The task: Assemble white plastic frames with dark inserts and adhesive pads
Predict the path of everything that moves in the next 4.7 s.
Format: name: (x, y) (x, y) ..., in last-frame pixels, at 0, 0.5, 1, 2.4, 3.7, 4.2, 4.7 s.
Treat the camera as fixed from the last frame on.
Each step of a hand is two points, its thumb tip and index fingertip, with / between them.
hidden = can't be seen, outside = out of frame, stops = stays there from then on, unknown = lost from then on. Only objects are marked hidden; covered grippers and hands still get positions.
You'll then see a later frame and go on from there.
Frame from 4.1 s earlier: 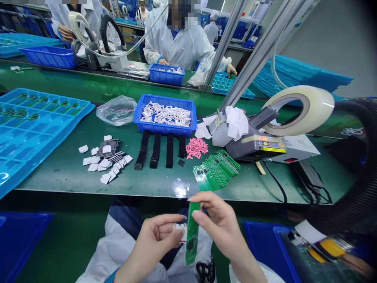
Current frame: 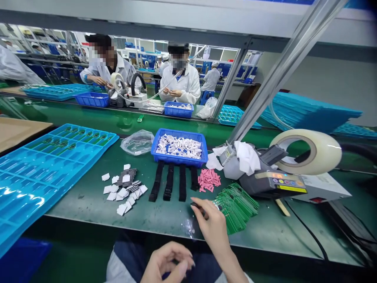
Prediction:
dark square insert: (194, 204) (197, 271) (206, 280) (179, 245) (203, 282) (203, 279) (180, 247)
right hand: (194, 206)/(192, 201) (203, 264)/(203, 259) (214, 259)/(211, 270) (198, 241)/(189, 230) (213, 266)/(211, 276) (211, 261)/(210, 276) (204, 234)/(202, 240)

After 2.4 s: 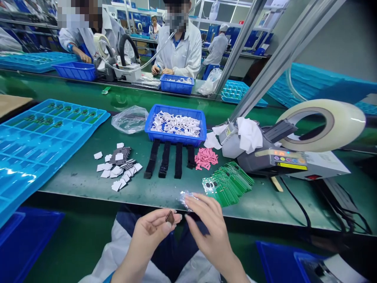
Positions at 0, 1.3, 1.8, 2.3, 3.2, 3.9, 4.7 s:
dark square insert: (170, 219) (192, 252) (193, 249) (172, 220) (176, 230) (179, 184) (180, 184)
left hand: (173, 222)/(175, 211) (194, 265)/(200, 240) (197, 268)/(197, 241) (178, 230)/(176, 215) (174, 238)/(175, 194) (157, 157)/(159, 150) (177, 121)/(175, 121)
right hand: (190, 214)/(182, 204) (204, 236)/(201, 245) (202, 232)/(200, 244) (197, 208)/(195, 212) (178, 241)/(177, 221) (182, 186)/(179, 182) (183, 186)/(181, 181)

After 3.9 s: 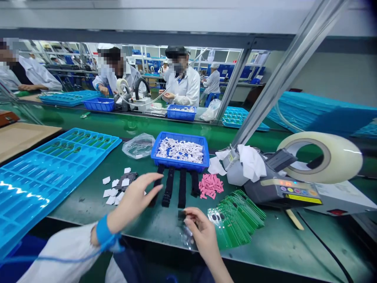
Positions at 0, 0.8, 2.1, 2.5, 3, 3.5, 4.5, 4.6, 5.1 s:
dark square insert: (182, 215) (183, 215) outside outside outside (172, 279) (93, 266) (99, 264) (116, 277)
white plastic frame: hidden hidden outside outside outside (172, 280) (93, 266) (99, 264) (116, 277)
white square adhesive pad: hidden hidden hidden hidden hidden hidden (114, 213) (115, 217) (134, 248)
left hand: (161, 185)/(163, 177) (181, 148)/(179, 148) outside outside/(188, 281) outside/(187, 280) (164, 279)/(179, 250) (85, 260)/(103, 247) (91, 260)/(111, 242) (107, 276)/(130, 259)
right hand: (186, 218)/(183, 212) (187, 218)/(184, 212) outside/(200, 274) outside outside/(191, 276) outside/(179, 267) (117, 212)/(114, 215) (123, 219)/(113, 218) (144, 254)/(133, 259)

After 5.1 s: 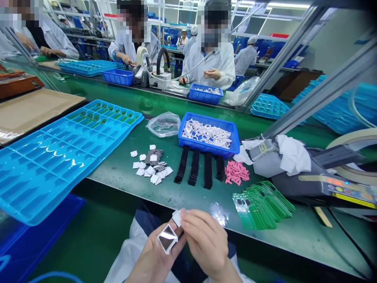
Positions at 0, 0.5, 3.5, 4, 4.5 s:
white square adhesive pad: (177, 217) (177, 220) (222, 237) (224, 246) (238, 265)
left hand: (159, 236)/(176, 226) (158, 226)/(171, 222) unknown
right hand: (188, 224)/(179, 226) (181, 228)/(177, 218) (230, 250)/(226, 245) (236, 258)/(222, 241) (234, 264)/(224, 253)

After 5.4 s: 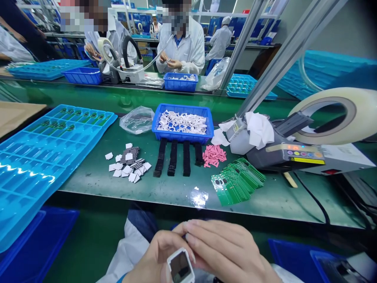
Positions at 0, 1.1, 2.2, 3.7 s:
dark square insert: (180, 267) (185, 271) (185, 271) (175, 274)
white plastic frame: (180, 267) (185, 271) (185, 271) (175, 274)
white square adhesive pad: hidden (189, 239) (188, 234) (193, 254)
left hand: (169, 271)/(184, 255) outside/(192, 260) outside/(193, 259) outside/(188, 268)
right hand: (198, 262)/(188, 243) (196, 248)/(190, 236) unknown

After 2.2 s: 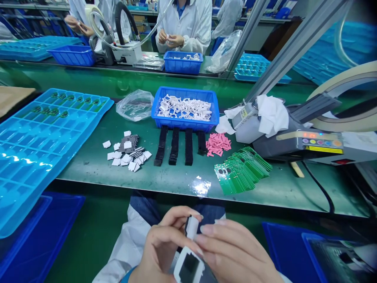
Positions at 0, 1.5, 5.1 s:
dark square insert: (189, 267) (178, 271) hidden
white plastic frame: (189, 267) (178, 271) hidden
white square adhesive pad: (191, 228) (198, 249) hidden
left hand: outside/(198, 254) outside/(192, 263) unknown

